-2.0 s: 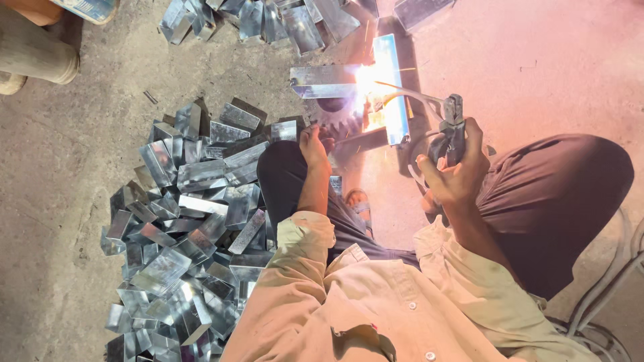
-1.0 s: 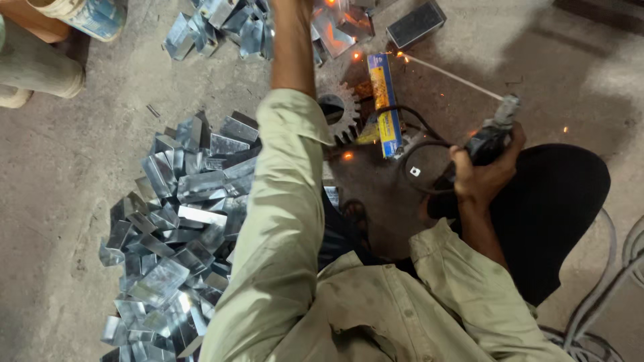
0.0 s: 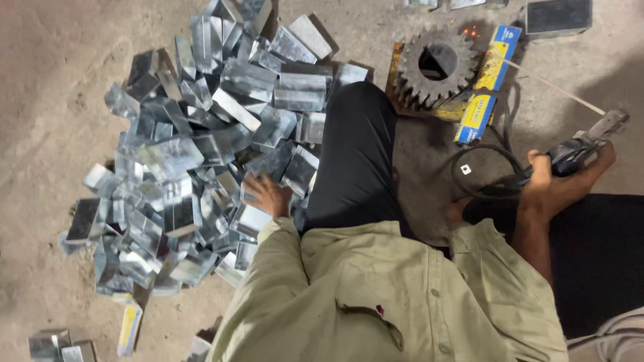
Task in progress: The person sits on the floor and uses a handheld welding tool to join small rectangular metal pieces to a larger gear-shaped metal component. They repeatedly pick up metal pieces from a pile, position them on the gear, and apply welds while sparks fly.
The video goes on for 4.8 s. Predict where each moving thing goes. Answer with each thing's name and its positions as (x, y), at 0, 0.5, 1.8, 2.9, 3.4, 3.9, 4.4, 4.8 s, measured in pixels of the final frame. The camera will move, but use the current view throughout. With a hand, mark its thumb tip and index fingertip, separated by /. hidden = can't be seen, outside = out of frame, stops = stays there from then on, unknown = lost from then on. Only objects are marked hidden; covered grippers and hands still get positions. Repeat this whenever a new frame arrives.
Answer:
welding electrode holder with rod: (574, 154) (561, 154) (560, 163) (557, 161) (561, 155) (583, 165) (587, 170) (588, 169)
rectangular sheet metal box: (268, 167) (213, 132) (460, 38) (459, 39) (459, 39) (440, 40) (450, 28) (445, 30)
left hand: (283, 189)/(260, 174) (215, 137)/(194, 136) (435, 95)/(440, 63) (413, 74)/(414, 57) (413, 72)/(414, 53) (430, 56)/(425, 49) (455, 58)/(454, 27) (454, 35)/(462, 19)
right hand: (538, 162)/(593, 141) (528, 152)/(581, 141) (523, 163)/(597, 147) (523, 163)/(594, 144) (524, 160)/(586, 138) (538, 157)/(617, 150) (547, 163)/(621, 154) (547, 163)/(628, 154)

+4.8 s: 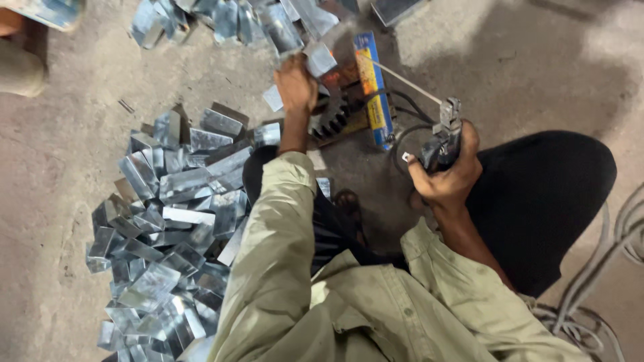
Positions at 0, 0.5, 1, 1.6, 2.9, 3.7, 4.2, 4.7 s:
welding electrode holder with rod: (443, 146) (424, 148) (414, 142) (409, 146) stops
rectangular sheet metal box: (302, 75) (314, 93) (307, 91) stops
left hand: (309, 76)/(308, 61) (317, 80)/(315, 65) (286, 127)/(287, 120) (279, 128)/(282, 120) (273, 127)/(269, 117) stops
right hand: (413, 155)/(460, 121) (399, 161)/(437, 122) (390, 158)/(418, 126) (388, 160)/(418, 121) (392, 158)/(427, 119) stops

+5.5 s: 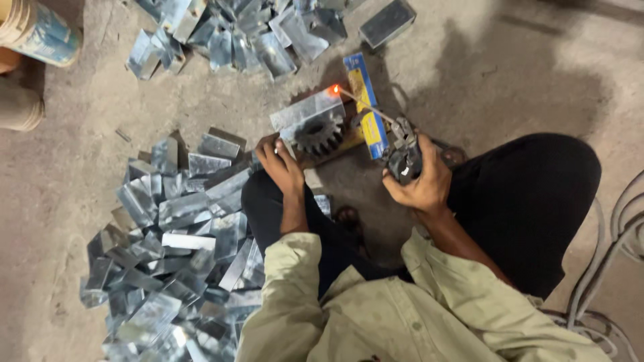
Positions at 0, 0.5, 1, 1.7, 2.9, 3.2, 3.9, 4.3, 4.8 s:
welding electrode holder with rod: (404, 158) (405, 153) (405, 150) (428, 140) (401, 152) (404, 153) (401, 153) (399, 146) (424, 140)
rectangular sheet metal box: (307, 113) (305, 110) (307, 108) (309, 106) (299, 92) stops
left hand: (279, 142)/(277, 135) (279, 137)/(279, 130) (278, 137)/(275, 128) (322, 117)/(302, 76) (295, 128)/(300, 133) (283, 137)/(292, 141) (280, 137)/(290, 139) (282, 137)/(290, 139) (291, 109)/(299, 113)
right hand: (387, 171)/(420, 132) (388, 166)/(417, 126) (388, 160)/(407, 147) (394, 151)/(446, 116) (387, 164)/(414, 124) (387, 166)/(418, 122) (387, 167)/(414, 124) (386, 168)/(414, 124) (399, 153)/(439, 118)

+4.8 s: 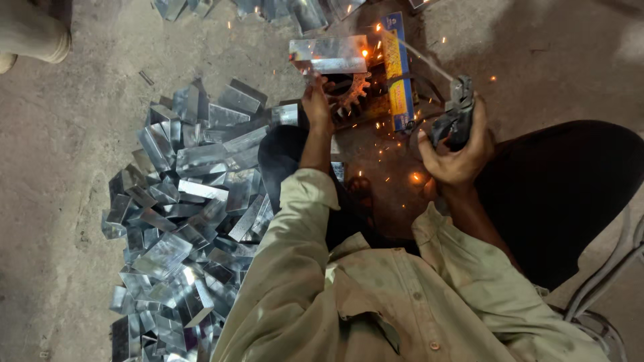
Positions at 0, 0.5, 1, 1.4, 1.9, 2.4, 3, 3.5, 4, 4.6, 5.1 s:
welding electrode holder with rod: (454, 121) (461, 126) (461, 126) (442, 127) (445, 126) (441, 126) (451, 123) (480, 120) (484, 107) (461, 117) (463, 123)
rectangular sheet metal box: (328, 55) (331, 65) (335, 73) (337, 73) (336, 78) (334, 77) (339, 82) (342, 69) hidden hidden hidden
rectangular sheet metal box: hidden hidden hidden hidden hidden hidden hidden hidden hidden (283, 219) (297, 214)
left hand: (317, 76)/(325, 82) (344, 66)/(335, 55) (343, 69)/(349, 57) (348, 74)/(345, 57) (334, 106)/(328, 92) (332, 107)/(326, 92) (324, 103)/(308, 87) (337, 75)/(335, 56) (251, 36)/(212, 5) (287, 230)/(275, 222) (298, 228)/(286, 218)
right hand: (424, 133)/(474, 99) (429, 135)/(484, 99) (428, 137)/(483, 100) (417, 139)/(462, 98) (418, 138)/(466, 97) (417, 140)/(458, 96) (421, 136)/(472, 97) (447, 127)/(505, 98) (465, 110)/(507, 88) (445, 117)/(478, 92) (458, 117)/(481, 97)

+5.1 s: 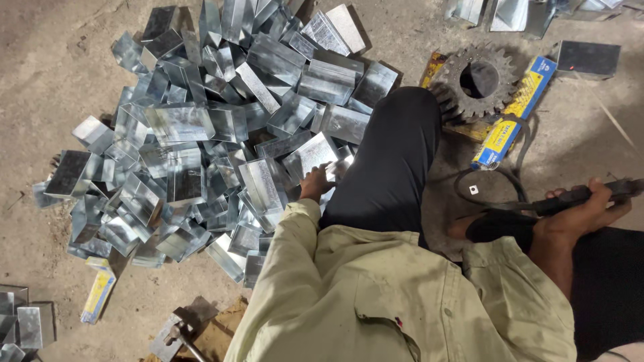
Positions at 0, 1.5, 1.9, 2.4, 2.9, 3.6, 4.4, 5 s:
welding electrode holder with rod: (584, 195) outside outside (643, 192) outside (628, 183) (607, 178) (593, 177)
rectangular sheet metal box: (338, 168) (452, 76) (481, 72) (520, 55) (589, 42) (492, 74) (490, 50) (513, 53)
left hand: (332, 181)/(325, 164) (429, 110)/(432, 62) (469, 87)/(495, 58) (496, 77)/(537, 30) (546, 69)/(641, 2) (470, 95)/(501, 58) (481, 64)/(508, 38) (487, 77)/(508, 43)
right hand: (591, 187)/(618, 185) outside (628, 181)/outside (631, 181)/outside outside (594, 173)/(638, 174) (571, 169)/(627, 172) (561, 167)/(607, 167)

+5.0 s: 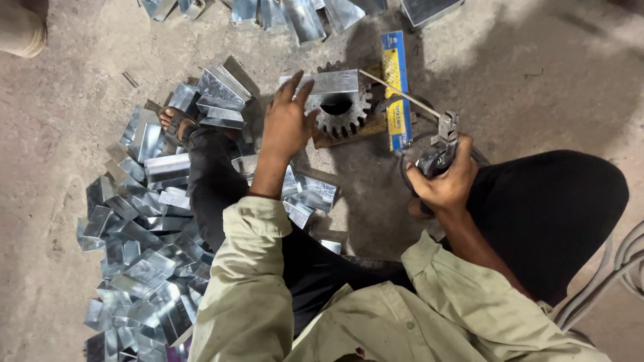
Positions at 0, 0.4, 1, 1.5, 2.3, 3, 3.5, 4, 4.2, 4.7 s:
welding electrode holder with rod: (439, 156) (441, 154) (443, 148) (439, 152) (440, 150) (439, 149) (439, 146) (456, 144) (446, 146) (448, 144)
left hand: (317, 114)/(310, 82) (302, 99)/(294, 69) (299, 99)/(291, 74) (302, 101)/(296, 75) (304, 101)/(298, 77) (304, 101)/(299, 77) (305, 99)/(298, 75) (296, 94)/(291, 72) (297, 95)/(291, 72) (322, 99)/(310, 63)
right hand: (410, 161)/(443, 141) (412, 160)/(446, 141) (413, 158)/(447, 142) (412, 159)/(445, 141) (413, 157)/(444, 140) (413, 158)/(444, 141) (413, 159)/(440, 139) (424, 153)/(457, 138) (416, 157)/(450, 139) (417, 153)/(452, 134)

